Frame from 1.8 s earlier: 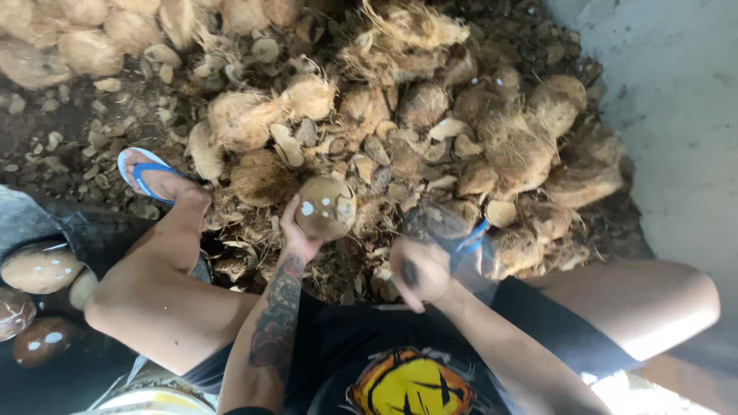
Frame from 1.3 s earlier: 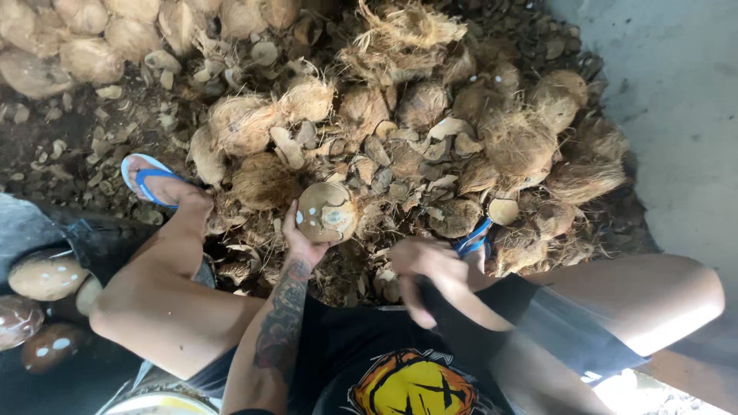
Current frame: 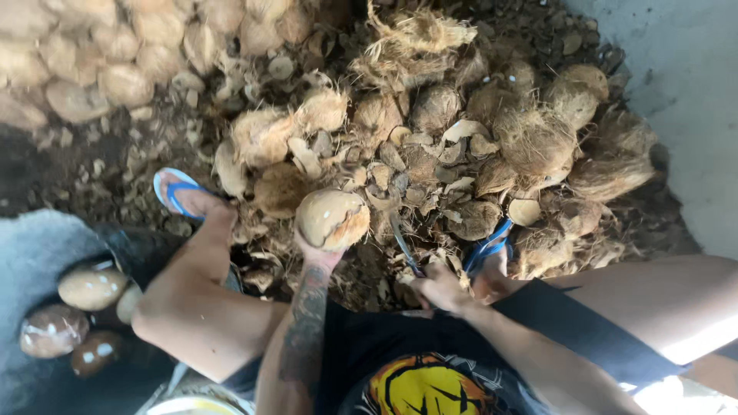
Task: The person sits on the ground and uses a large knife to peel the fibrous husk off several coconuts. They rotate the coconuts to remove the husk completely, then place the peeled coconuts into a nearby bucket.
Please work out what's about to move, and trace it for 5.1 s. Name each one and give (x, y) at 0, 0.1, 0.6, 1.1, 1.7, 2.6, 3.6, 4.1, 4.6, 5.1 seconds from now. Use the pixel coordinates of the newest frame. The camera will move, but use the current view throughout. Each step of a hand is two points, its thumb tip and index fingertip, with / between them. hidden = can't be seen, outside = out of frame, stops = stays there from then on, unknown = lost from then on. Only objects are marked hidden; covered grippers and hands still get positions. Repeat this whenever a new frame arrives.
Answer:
smooth tan coconut with white spots: (332, 220) (324, 225) (338, 214) (341, 214) (335, 217) (350, 227) (340, 213) (342, 219) (345, 222) (338, 225)
large curved knife with dark handle: (404, 244) (396, 238) (377, 232) (389, 238) (399, 233) (452, 288) (402, 263) (532, 366) (416, 282) (426, 264)
left hand: (296, 207)/(322, 199) (296, 207)/(321, 200) (306, 210)/(321, 203) (314, 203)/(335, 206) (302, 199)/(320, 199) (336, 208)/(342, 208) (310, 205)/(322, 199) (312, 207)/(335, 202) (313, 203)/(335, 201) (300, 204)/(327, 198)
right hand: (409, 289)/(417, 305) (412, 288)/(424, 295) (394, 283)/(403, 294) (415, 276)/(417, 270) (410, 275)/(419, 279) (430, 287)/(431, 276) (411, 331)/(415, 310) (378, 264)/(382, 246) (400, 303)/(406, 289) (403, 288)/(406, 282)

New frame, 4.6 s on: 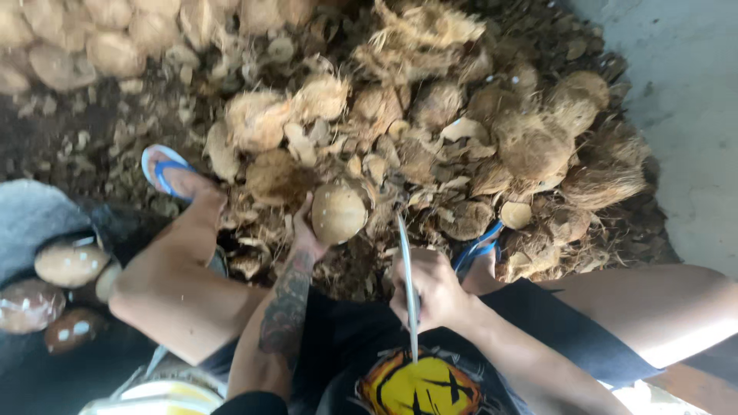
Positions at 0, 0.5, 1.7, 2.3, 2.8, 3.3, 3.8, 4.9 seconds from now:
smooth tan coconut with white spots: (339, 212) (332, 215) (330, 209) (340, 206) (333, 205) (340, 207) (330, 201) (324, 206)
large curved knife with dark handle: (408, 277) (419, 259) (381, 240) (368, 269) (383, 289) (385, 293) (384, 280) (387, 225)
left hand: (308, 191)/(331, 191) (294, 192)/(322, 187) (295, 197)/(320, 190) (307, 185)/(330, 181) (299, 190)/(322, 188) (301, 177)/(328, 175) (309, 197)/(312, 181) (289, 191)/(325, 172)
right hand: (391, 297)/(398, 284) (394, 282)/(398, 276) (395, 273)/(399, 263) (401, 277)/(401, 268) (395, 277)/(398, 273) (393, 284)/(401, 268) (389, 277)/(397, 267) (397, 274)/(403, 269)

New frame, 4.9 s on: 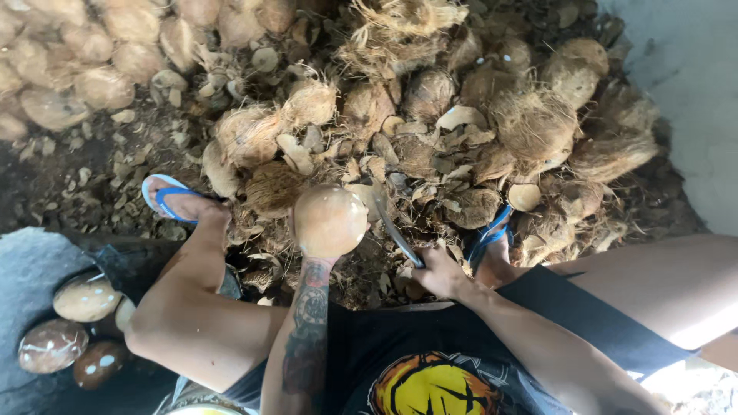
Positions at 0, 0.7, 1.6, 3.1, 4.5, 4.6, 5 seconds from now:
smooth tan coconut with white spots: (330, 221) (340, 236) (327, 223) (150, 376) (140, 389) stops
large curved knife with dark handle: (395, 233) (395, 267) (388, 111) hidden (399, 124) stops
left hand: (292, 210)/(327, 187) (309, 204)/(324, 205) (299, 202)/(315, 201) (63, 379)/(122, 368) (338, 186)/(330, 193) (353, 192)/(343, 200) (357, 202)/(357, 210)
right hand: (411, 281)/(417, 275) (422, 284)/(411, 264) (407, 142)/(411, 126) (161, 349)/(181, 340) (467, 197)/(462, 202) (468, 223)/(476, 215) (450, 221)/(494, 191)

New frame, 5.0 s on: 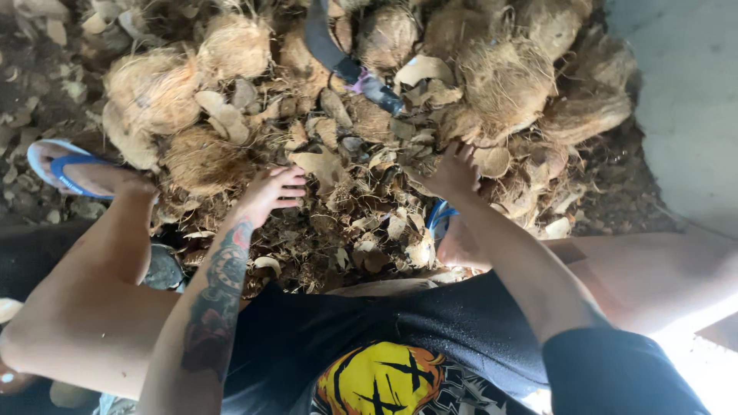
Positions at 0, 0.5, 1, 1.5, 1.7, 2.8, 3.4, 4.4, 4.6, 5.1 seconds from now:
large curved knife with dark handle: (341, 63) (341, 63) (341, 63) (341, 63) (341, 63) (520, 367) (383, 242) (333, 118) (332, 64) (339, 80)
coconut with fibrous brown husk: (436, 175) (432, 167) (417, 176) (282, 197) (255, 170) (256, 195) (263, 181) (230, 194) (261, 209) (278, 209)
left hand: (300, 164)/(303, 171) (303, 170)/(306, 170) (301, 187)/(298, 187) (270, 170)/(286, 144) (213, 161)/(249, 137) (212, 188)/(232, 185) (226, 180)/(247, 172) (188, 174)/(221, 158) (239, 188)/(248, 181) (259, 173)/(287, 173)
right hand: (408, 179)/(455, 141) (407, 183)/(449, 149) (405, 189)/(432, 159) (323, 150)/(351, 129) (320, 125)/(330, 130) (345, 309)/(344, 302) (337, 274)/(337, 276) (346, 165)/(360, 159) (349, 109)/(373, 74) (295, 153)/(301, 135)

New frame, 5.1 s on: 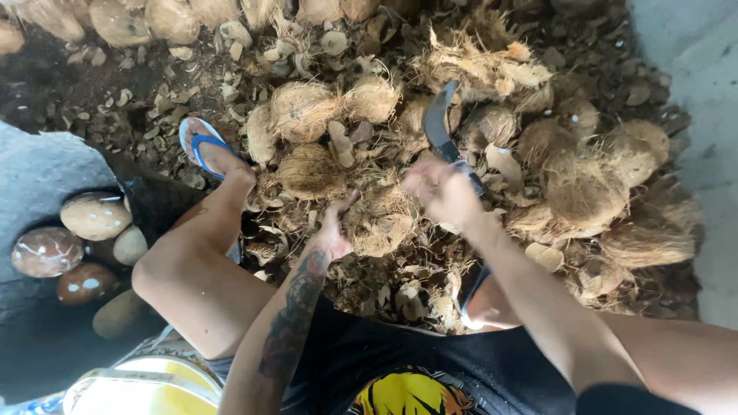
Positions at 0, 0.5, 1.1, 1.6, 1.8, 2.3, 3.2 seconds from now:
coconut with fibrous brown husk: (379, 220) (375, 241) (365, 222) (376, 224) (373, 227) (404, 216) (383, 176)
tuft of coconut husk fibre: hidden hidden (374, 201) (385, 198) (396, 196) (464, 111) (476, 34)
left hand: (354, 193)/(372, 201) (360, 184)/(384, 200) (370, 184)/(379, 198) (382, 184)/(384, 194) (379, 174)/(384, 181) (384, 202)/(396, 177) (365, 135)/(382, 145)
right hand: (401, 184)/(407, 173) (340, 243)/(354, 247) (405, 155)/(373, 205) (396, 158)/(384, 202) (441, 126)/(411, 167) (516, 81)/(463, 104) (484, 37)/(488, 50)

